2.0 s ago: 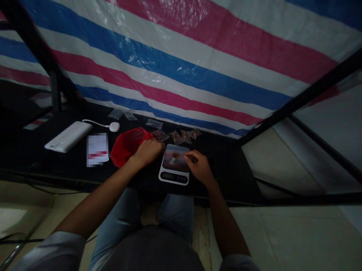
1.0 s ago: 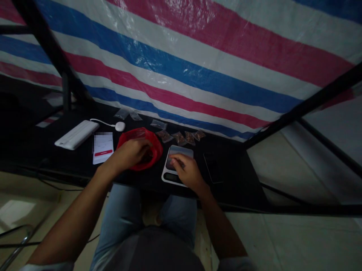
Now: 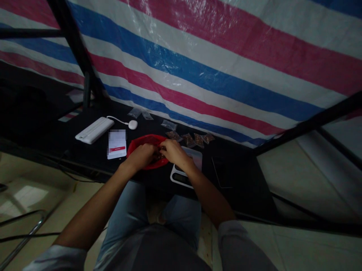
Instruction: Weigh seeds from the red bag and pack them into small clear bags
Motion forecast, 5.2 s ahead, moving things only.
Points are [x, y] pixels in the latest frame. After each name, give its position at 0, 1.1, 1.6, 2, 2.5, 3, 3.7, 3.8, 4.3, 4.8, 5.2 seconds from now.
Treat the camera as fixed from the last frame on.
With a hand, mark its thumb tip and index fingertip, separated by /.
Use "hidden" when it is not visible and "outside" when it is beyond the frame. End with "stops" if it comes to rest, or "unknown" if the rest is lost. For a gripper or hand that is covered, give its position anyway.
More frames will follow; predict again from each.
left hand: [155, 155]/[159, 158] [181, 158]/[185, 158] [182, 157]/[187, 158] [182, 157]/[189, 157] [184, 157]/[190, 158] [184, 157]/[189, 157] [183, 156]/[189, 156] [183, 156]/[189, 157] [181, 158]/[185, 159] [181, 163]/[181, 167] [173, 158]/[174, 161]
right hand: [162, 151]/[158, 153] [187, 156]/[184, 153] [189, 157]/[186, 153] [190, 158]/[185, 156] [192, 158]/[186, 157] [192, 157]/[187, 158] [193, 157]/[189, 157] [193, 157]/[189, 157] [196, 154]/[193, 153] [199, 156]/[196, 156] [200, 157]/[197, 157]

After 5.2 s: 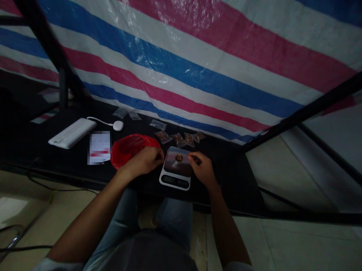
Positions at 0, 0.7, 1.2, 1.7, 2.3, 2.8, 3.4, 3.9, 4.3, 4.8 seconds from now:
small clear plastic bag: [158, 125] [164, 119] [167, 116] [166, 155] [167, 155] [169, 137] [167, 135] stops
red plastic bag of seeds: [133, 150] [133, 150] [133, 150] [133, 150] [133, 150] [133, 150] [133, 150] [133, 150] [132, 160] [129, 159]
small portion of brown seeds: [179, 158] [179, 158] [179, 158] [179, 158] [184, 151] [190, 156] [167, 157] [147, 157] [144, 155] hidden
right hand: [189, 157]/[186, 157] [189, 161]/[186, 161] [182, 164]/[183, 157] [181, 161]/[181, 153] [179, 157]/[171, 153] [182, 159]/[182, 151] [164, 157]/[160, 156] [148, 160]/[143, 159] [143, 162]/[144, 156] [144, 161]/[141, 160]

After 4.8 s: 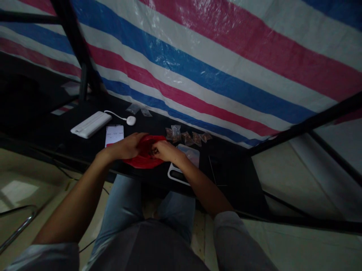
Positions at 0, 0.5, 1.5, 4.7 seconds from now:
left hand: [138, 149]/[148, 134] [156, 151]/[159, 149] unknown
right hand: [154, 155]/[152, 154] [163, 149]/[157, 148] [192, 154]/[189, 157] [235, 182]/[233, 182]

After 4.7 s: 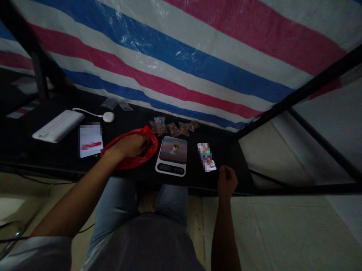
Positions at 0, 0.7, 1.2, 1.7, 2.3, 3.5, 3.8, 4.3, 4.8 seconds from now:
left hand: [147, 146]/[148, 147] [152, 151]/[154, 152] [176, 143]/[179, 139] [149, 146]/[155, 146] [155, 148]/[158, 149] [162, 149]/[166, 149] [177, 143]/[179, 146] [176, 144]/[179, 147] [148, 153]/[154, 156]
right hand: [222, 166]/[221, 167] [219, 167]/[217, 167] [217, 167]/[216, 167] [216, 167]/[215, 167] [215, 167]/[214, 167] [215, 167]/[214, 167] [215, 168]/[213, 168] stops

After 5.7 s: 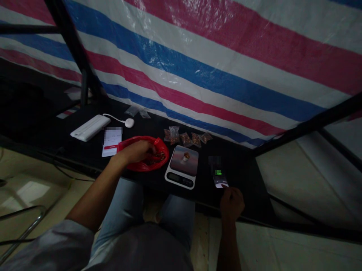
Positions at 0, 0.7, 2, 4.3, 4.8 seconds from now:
left hand: [149, 153]/[156, 155] [153, 150]/[158, 153] [153, 151]/[156, 152] [150, 161]/[156, 162] unknown

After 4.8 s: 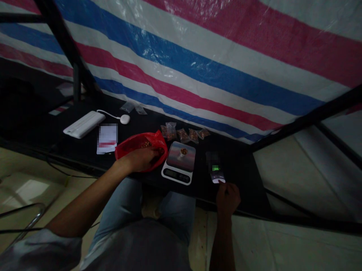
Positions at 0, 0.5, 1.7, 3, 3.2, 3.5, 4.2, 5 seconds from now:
right hand: [224, 182]/[219, 181] [224, 182]/[219, 181] [215, 166]/[226, 164] [177, 158]/[176, 160] [178, 160]/[176, 161] [185, 150]/[182, 151] [190, 150]/[188, 150] [191, 155]/[191, 151]

